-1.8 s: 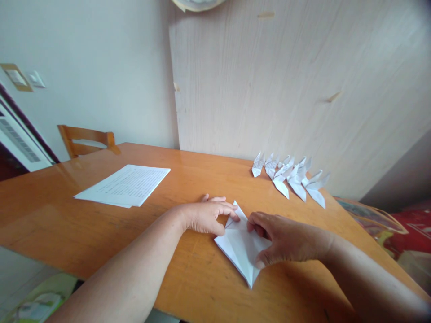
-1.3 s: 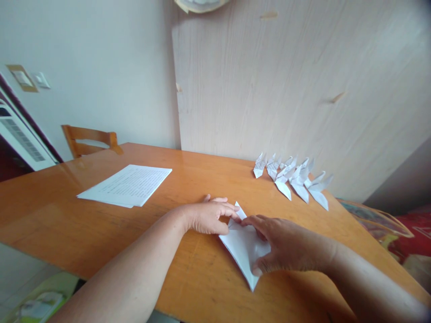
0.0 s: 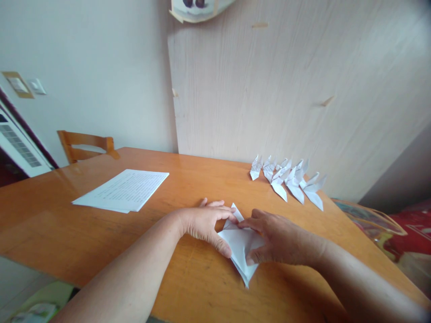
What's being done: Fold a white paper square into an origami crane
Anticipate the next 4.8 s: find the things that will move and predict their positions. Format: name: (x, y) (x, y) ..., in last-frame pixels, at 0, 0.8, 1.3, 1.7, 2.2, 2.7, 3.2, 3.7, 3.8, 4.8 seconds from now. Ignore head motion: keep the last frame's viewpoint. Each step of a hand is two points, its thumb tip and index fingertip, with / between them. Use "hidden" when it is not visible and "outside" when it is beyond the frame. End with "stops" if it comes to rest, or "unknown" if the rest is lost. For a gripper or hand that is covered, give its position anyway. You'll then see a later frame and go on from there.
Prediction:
partly folded white origami paper: (240, 247) (243, 246) (242, 247) (240, 237) (241, 236) (241, 235) (239, 236) (238, 231) (238, 231) (243, 230)
left hand: (229, 257)/(239, 226) (229, 256)/(241, 220) (227, 257)/(241, 222) (227, 249)/(238, 217) (229, 242)/(237, 224) (231, 248)/(237, 223) (232, 249)/(239, 223) (235, 235)/(240, 220) (235, 229)/(242, 222) (234, 221)/(246, 213)
right hand: (248, 264)/(239, 230) (246, 241)/(246, 233) (250, 265)/(241, 231) (259, 264)/(242, 240) (261, 255)/(246, 241) (263, 252)/(247, 240) (259, 240)/(253, 243) (258, 224)/(259, 232) (257, 224)/(257, 232) (253, 219)/(253, 222)

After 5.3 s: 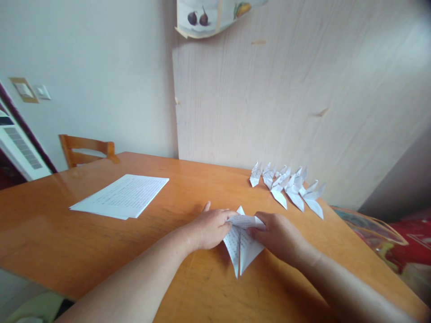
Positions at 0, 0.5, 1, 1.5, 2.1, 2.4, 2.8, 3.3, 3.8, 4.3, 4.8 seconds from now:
left hand: (233, 224)/(247, 219) (232, 208)/(241, 215) (240, 222)/(241, 224) (237, 228)/(237, 227) (232, 230)/(236, 227) (234, 232)/(235, 228) (234, 232)/(236, 229) (235, 232)/(235, 230) (234, 232)/(234, 230) stops
right hand: (254, 230)/(256, 234) (254, 228)/(255, 232) (253, 227)/(254, 233) (251, 228)/(253, 233) (250, 233)/(243, 228) (249, 226)/(242, 226) (251, 225)/(246, 226) (254, 227)/(249, 226) (251, 222)/(251, 227) (270, 242)/(271, 248) (262, 233)/(262, 244)

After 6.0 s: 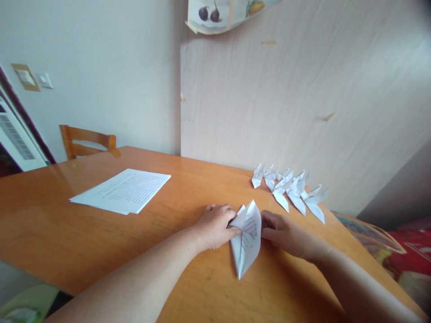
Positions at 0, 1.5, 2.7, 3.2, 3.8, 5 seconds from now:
left hand: (240, 232)/(234, 227) (241, 230)/(239, 224) (238, 238)/(241, 223) (239, 227)/(246, 228) (237, 229)/(248, 227) (240, 230)/(250, 232)
right hand: (259, 233)/(259, 233) (254, 230)/(252, 229) (255, 233)/(250, 222) (246, 234)/(255, 238) (257, 229)/(246, 229) (262, 227)/(256, 231)

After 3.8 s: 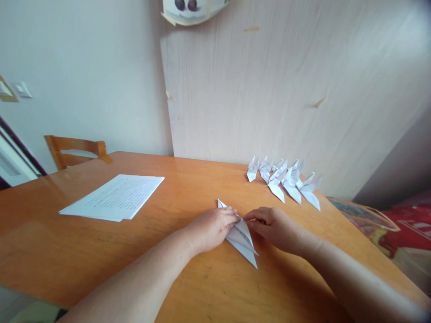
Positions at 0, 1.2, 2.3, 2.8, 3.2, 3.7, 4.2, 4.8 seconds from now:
partly folded white origami paper: (240, 235) (238, 237) (239, 246) (237, 242) stops
left hand: (233, 224)/(244, 221) (235, 226)/(246, 226) (232, 230)/(241, 214) (222, 215)/(231, 206) (224, 214)/(230, 214) (226, 215)/(230, 215) (222, 212)/(227, 211) (227, 218)/(223, 218)
right hand: (252, 223)/(242, 224) (257, 221)/(252, 224) (243, 232)/(237, 231) (242, 233)/(243, 242) (242, 232)/(244, 241) (242, 233)/(242, 241) (242, 234)/(242, 242) (246, 231)/(237, 221)

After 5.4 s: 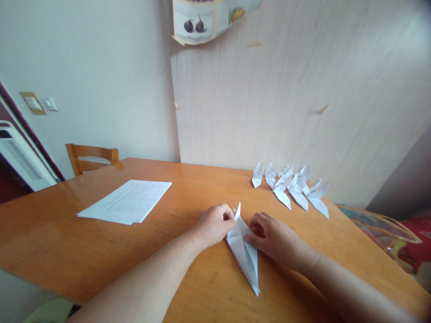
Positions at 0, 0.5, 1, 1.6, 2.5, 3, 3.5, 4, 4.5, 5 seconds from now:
partly folded white origami paper: (243, 248) (245, 238) (245, 244) (251, 256) (252, 259) (252, 260) (254, 259) (259, 258) (261, 260) (263, 261)
left hand: (234, 223)/(232, 224) (240, 210)/(232, 211) (243, 212)/(241, 214) (244, 212)/(240, 216) (245, 211)/(239, 215) (243, 209)/(238, 213) (238, 212)/(235, 211) (239, 211)/(235, 212) (240, 210)/(240, 211) (240, 212)/(239, 214)
right hand: (251, 236)/(254, 234) (247, 219)/(248, 225) (246, 219)/(250, 226) (239, 231)/(244, 238) (238, 234)/(247, 243) (238, 234)/(248, 242) (244, 220)/(249, 236) (248, 215)/(247, 229) (247, 215)/(247, 232) (247, 216)/(248, 224)

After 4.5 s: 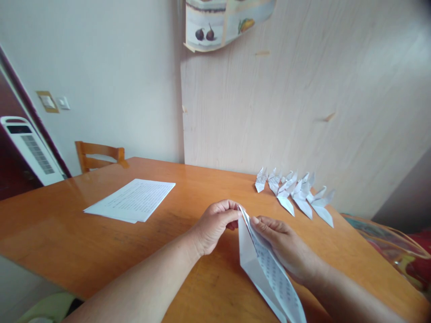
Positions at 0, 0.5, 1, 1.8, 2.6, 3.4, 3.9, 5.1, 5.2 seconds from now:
partly folded white origami paper: (265, 266) (267, 266) (268, 266) (271, 269) (274, 265) (270, 264) (266, 262) (260, 256) (261, 255)
right hand: (251, 219)/(251, 236) (251, 219)/(252, 228) (250, 222)/(253, 228) (252, 223)/(254, 229) (263, 208)/(254, 227) (253, 230)/(254, 236) (251, 225)/(254, 235) (256, 220)/(256, 232) (256, 219)/(256, 232)

